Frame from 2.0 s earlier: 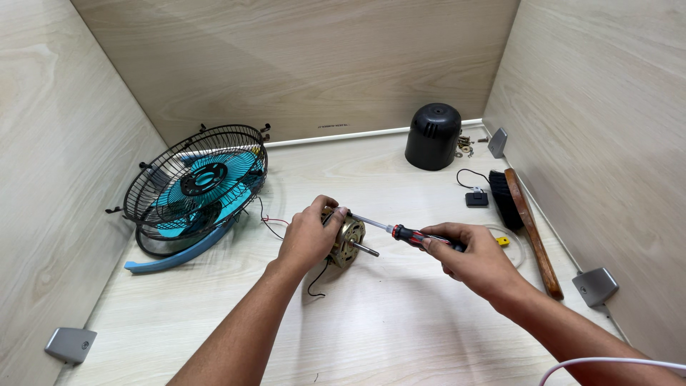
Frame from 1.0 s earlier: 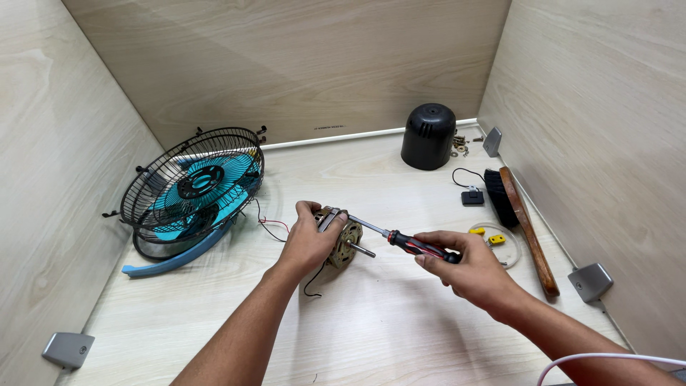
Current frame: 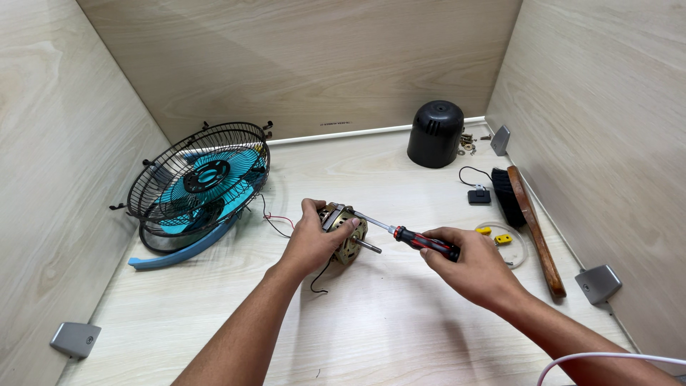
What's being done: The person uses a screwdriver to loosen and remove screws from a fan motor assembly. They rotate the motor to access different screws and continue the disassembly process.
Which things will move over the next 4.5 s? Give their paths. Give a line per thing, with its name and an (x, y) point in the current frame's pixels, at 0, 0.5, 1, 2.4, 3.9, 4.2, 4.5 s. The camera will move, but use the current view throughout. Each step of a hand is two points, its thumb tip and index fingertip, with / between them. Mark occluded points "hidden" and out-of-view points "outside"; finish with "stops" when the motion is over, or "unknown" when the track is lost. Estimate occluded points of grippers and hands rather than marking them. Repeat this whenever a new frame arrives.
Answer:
red and black screwdriver: (407, 236) (408, 236) (409, 240) (424, 248) (428, 241) (423, 242) (421, 238)
left hand: (356, 223)/(322, 207) (357, 222)/(322, 206) (360, 229)/(324, 212) (367, 232)/(340, 220) (366, 228)/(349, 217) (362, 222)/(356, 213) (363, 222)/(353, 212)
right hand: (430, 259)/(433, 246) (427, 257)/(434, 249) (419, 264)/(427, 245) (437, 256)/(444, 256) (439, 246)/(451, 248) (435, 252)/(444, 250) (428, 253)/(441, 242)

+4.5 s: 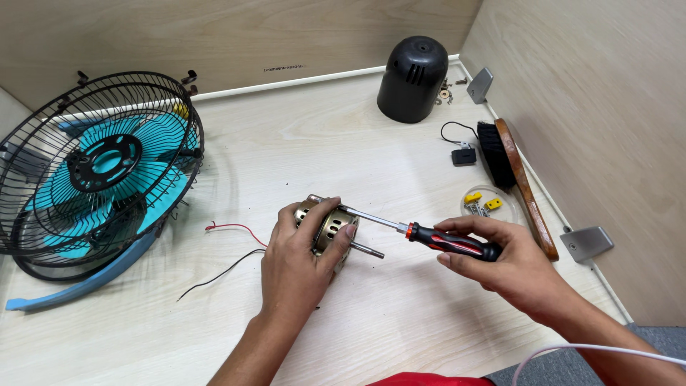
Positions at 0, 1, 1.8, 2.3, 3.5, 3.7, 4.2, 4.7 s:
left hand: (354, 226)/(335, 206) (351, 226)/(330, 207) (354, 228)/(333, 210) (354, 226)/(322, 210) (352, 223)/(324, 205) (354, 222)/(322, 205) (352, 224)/(327, 207) (352, 225)/(304, 198)

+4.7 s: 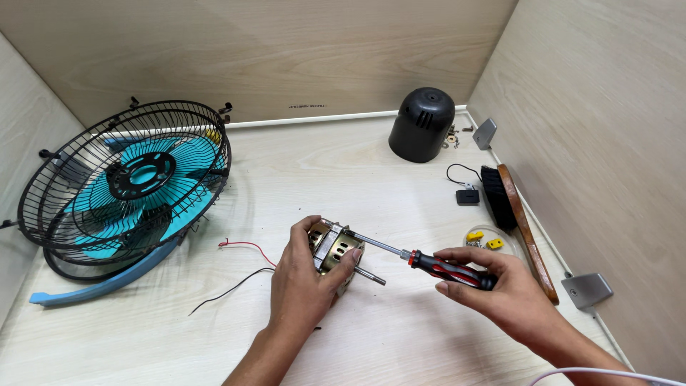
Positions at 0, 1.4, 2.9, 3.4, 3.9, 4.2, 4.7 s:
left hand: (358, 251)/(315, 224) (360, 251)/(327, 231) stops
right hand: (434, 283)/(440, 264) (439, 283)/(444, 264) (440, 281)/(444, 273) (429, 292)/(438, 259) (444, 283)/(450, 269) (443, 286)/(450, 270) (445, 297)/(442, 269)

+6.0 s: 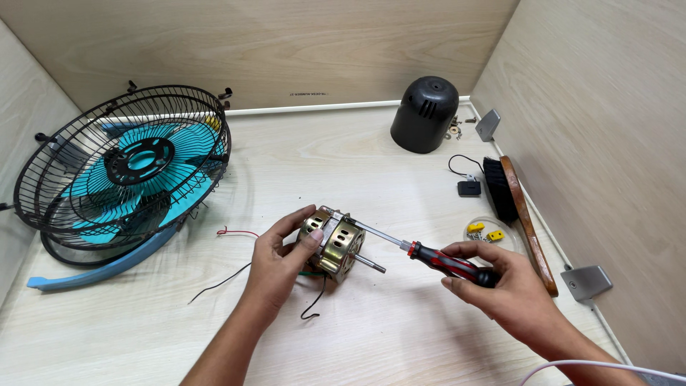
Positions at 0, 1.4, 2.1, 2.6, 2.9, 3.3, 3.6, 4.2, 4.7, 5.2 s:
left hand: (321, 231)/(314, 211) (321, 210)/(323, 208) (322, 210)/(324, 202) (322, 213)/(334, 214) stops
right hand: (443, 282)/(449, 259) (440, 271)/(447, 253) (443, 264)/(448, 246) (444, 267)/(444, 255) (438, 268)/(442, 250) (444, 266)/(448, 249) (443, 257)/(449, 249) (442, 267)/(446, 246) stops

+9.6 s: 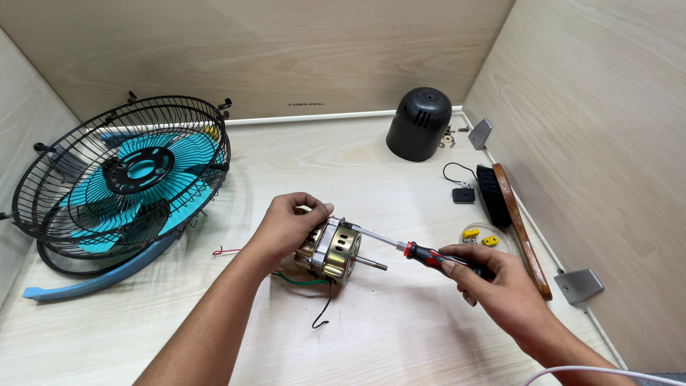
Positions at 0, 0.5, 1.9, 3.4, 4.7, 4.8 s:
right hand: (443, 265)/(443, 258) (443, 265)/(442, 259) (446, 266)/(447, 257) (436, 277)/(446, 256) (444, 259)/(449, 249) (450, 254)/(451, 243)

